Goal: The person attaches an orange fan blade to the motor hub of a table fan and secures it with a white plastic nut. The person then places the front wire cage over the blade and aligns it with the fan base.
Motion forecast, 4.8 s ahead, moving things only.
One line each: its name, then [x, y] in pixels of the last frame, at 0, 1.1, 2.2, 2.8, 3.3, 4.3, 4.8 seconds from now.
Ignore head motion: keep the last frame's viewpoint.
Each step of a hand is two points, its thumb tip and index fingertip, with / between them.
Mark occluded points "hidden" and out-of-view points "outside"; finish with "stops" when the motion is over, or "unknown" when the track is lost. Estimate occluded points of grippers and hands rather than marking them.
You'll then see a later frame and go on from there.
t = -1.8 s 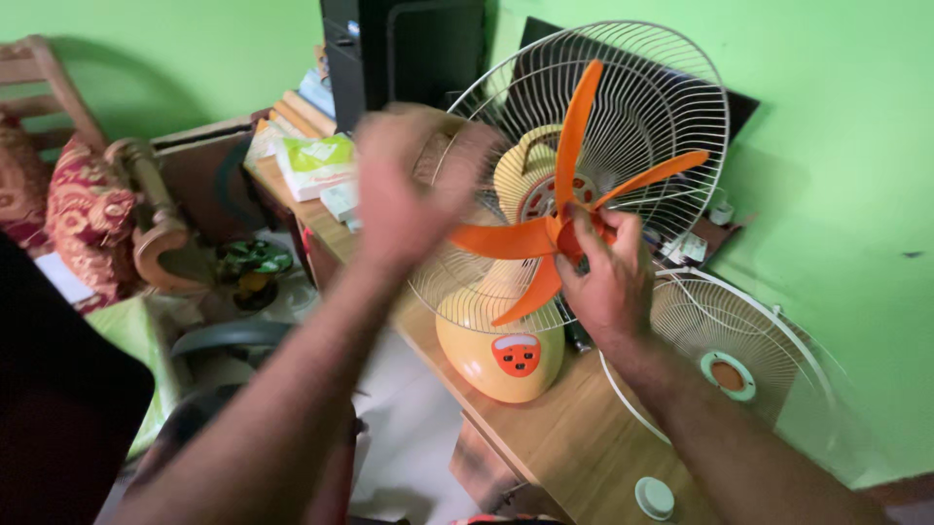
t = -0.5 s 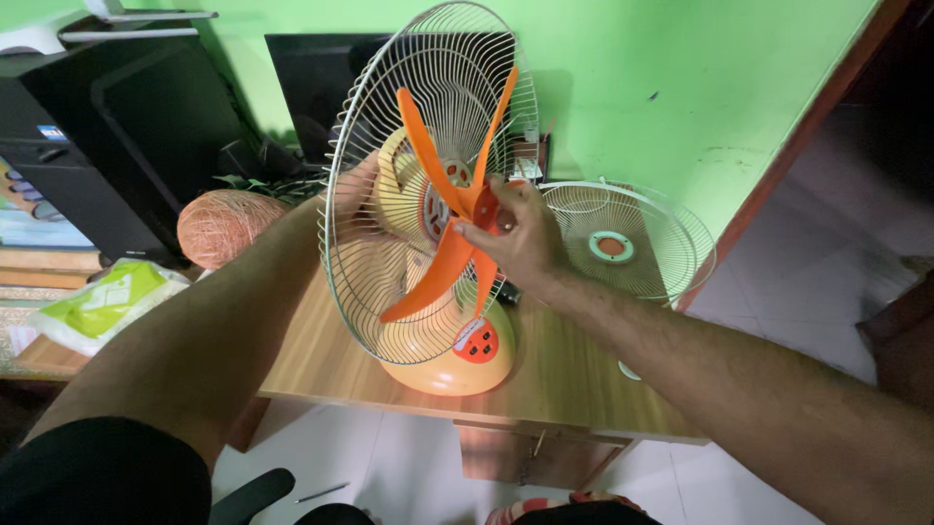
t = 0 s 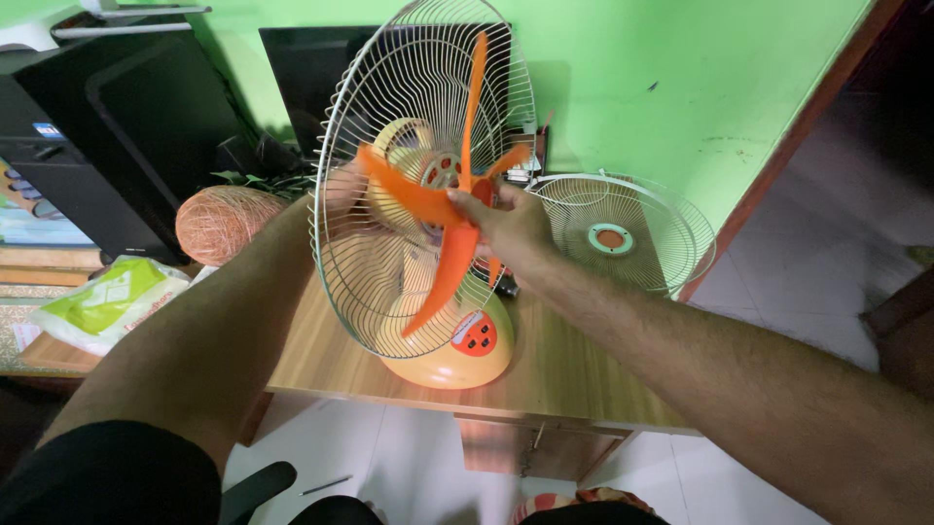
right hand: [454, 195]/[463, 197] [483, 215]/[478, 203] [485, 198]/[475, 206] [478, 215]/[479, 198] [482, 214]/[480, 206] [481, 204]/[480, 208] [486, 216]/[480, 217]

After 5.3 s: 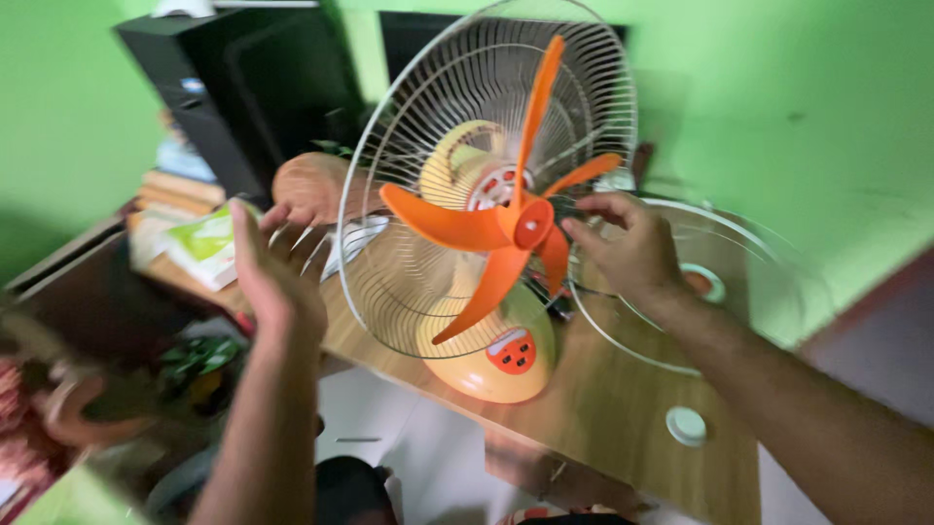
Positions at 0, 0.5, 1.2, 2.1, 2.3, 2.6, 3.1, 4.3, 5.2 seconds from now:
orange fan blade: [527, 222] [515, 233] [510, 231] [506, 225] [503, 225] [509, 226] [516, 222] [521, 225] [514, 231]
left hand: [234, 212]/[286, 206] [510, 255]/[460, 256] [525, 241]/[482, 231] [514, 259]/[472, 258] [511, 248]/[473, 240] [516, 240]/[483, 233] [522, 240]/[487, 222] [515, 247]/[495, 237] [520, 267]/[461, 249]
right hand: [572, 227]/[583, 208] [534, 231]/[522, 217] [529, 242]/[522, 249] [523, 226]/[516, 215] [521, 230]/[513, 217] [528, 239]/[517, 235] [537, 226]/[522, 213] [536, 240]/[537, 217] [528, 243]/[515, 243]

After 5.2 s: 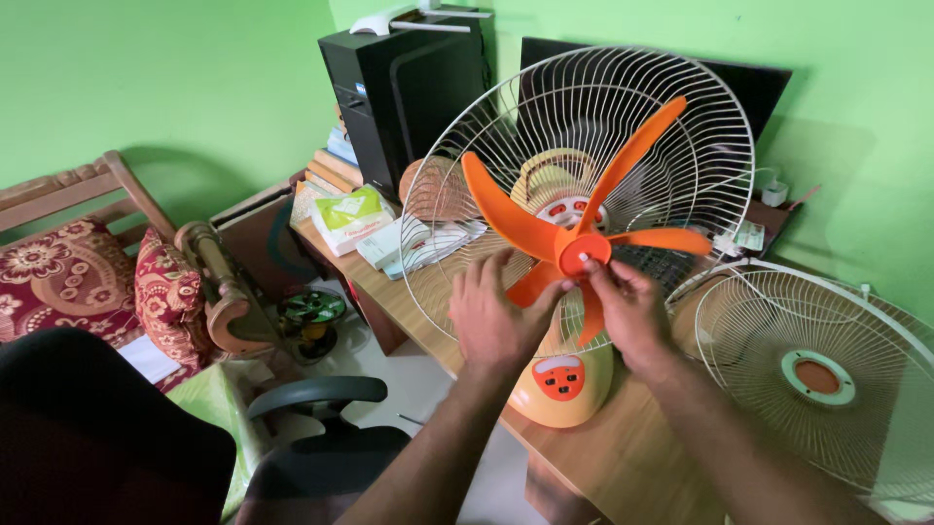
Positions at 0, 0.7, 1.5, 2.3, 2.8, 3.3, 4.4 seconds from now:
orange fan blade: [581, 252] [596, 258] [646, 268] [645, 282] [636, 271] [620, 272] [622, 265]
yellow table fan with rear cage: [559, 214] [559, 214] [573, 226] [602, 233] [575, 233] [566, 232] [565, 227]
left hand: [568, 285]/[514, 255] [595, 264]/[568, 251] [554, 148]/[587, 197] [573, 165]/[592, 194] [563, 173]/[587, 177] [566, 165]/[590, 199] [553, 166]/[581, 197]
right hand: [594, 267]/[581, 265] [586, 288]/[622, 242] [590, 278]/[641, 230] [590, 265]/[610, 240] [611, 283]/[659, 263] [583, 309]/[578, 247] [575, 245]/[612, 249]

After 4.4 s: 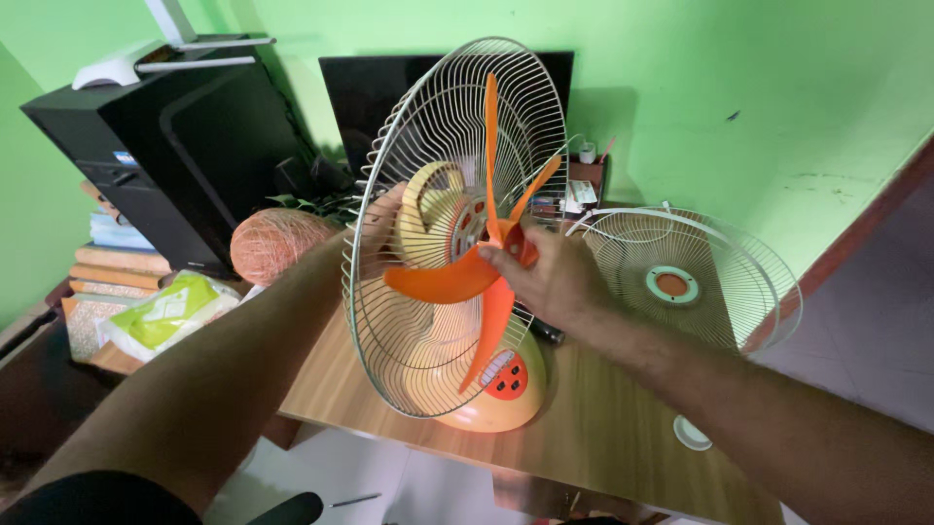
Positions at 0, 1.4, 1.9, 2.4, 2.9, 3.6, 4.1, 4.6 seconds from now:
white plastic nut: [692, 433] [692, 433] [692, 433] [692, 433] [692, 433] [692, 433] [701, 425] [680, 372]
left hand: [417, 180]/[452, 201] [410, 182]/[445, 196] [423, 179]/[448, 200] [400, 200]/[453, 180] [430, 184]/[463, 193] [292, 331]/[325, 343] [427, 491]/[456, 486] [528, 400]/[517, 398]
right hand: [481, 251]/[510, 242] [493, 265]/[504, 250] [518, 228]/[509, 259] [487, 287]/[493, 228] [486, 267]/[501, 226] [668, 319]/[662, 327] [680, 447]/[658, 412] [637, 395]/[619, 361]

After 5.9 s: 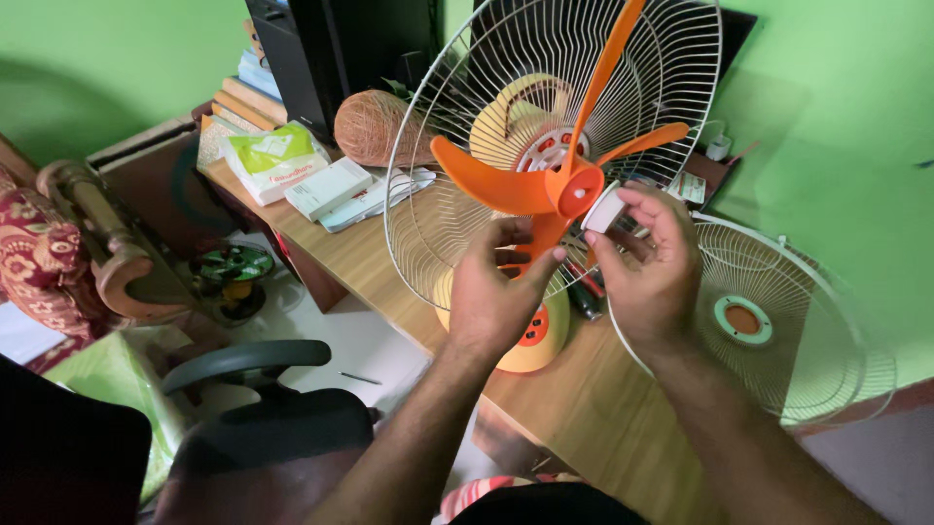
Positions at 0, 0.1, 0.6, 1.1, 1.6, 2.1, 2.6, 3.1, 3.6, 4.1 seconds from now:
white plastic nut: [604, 209] [606, 208] [611, 202] [572, 191] [564, 187] [567, 188] [580, 199] [603, 195] stops
left hand: [564, 255]/[528, 231] [571, 253]/[539, 235] [536, 212]/[521, 215] [533, 212]/[521, 196] [538, 211]/[528, 199] [541, 214]/[530, 208] [561, 207]/[533, 203] [560, 203]/[532, 202] [553, 201]/[531, 197] [553, 201]/[530, 196]
right hand: [594, 238]/[623, 197] [594, 235]/[626, 193] [601, 233]/[631, 193] [574, 230]/[596, 186] [571, 219]/[594, 178] [576, 190]/[599, 200] [588, 183]/[588, 218] [577, 223]/[595, 181] [565, 205]/[600, 200] [569, 219]/[618, 170]

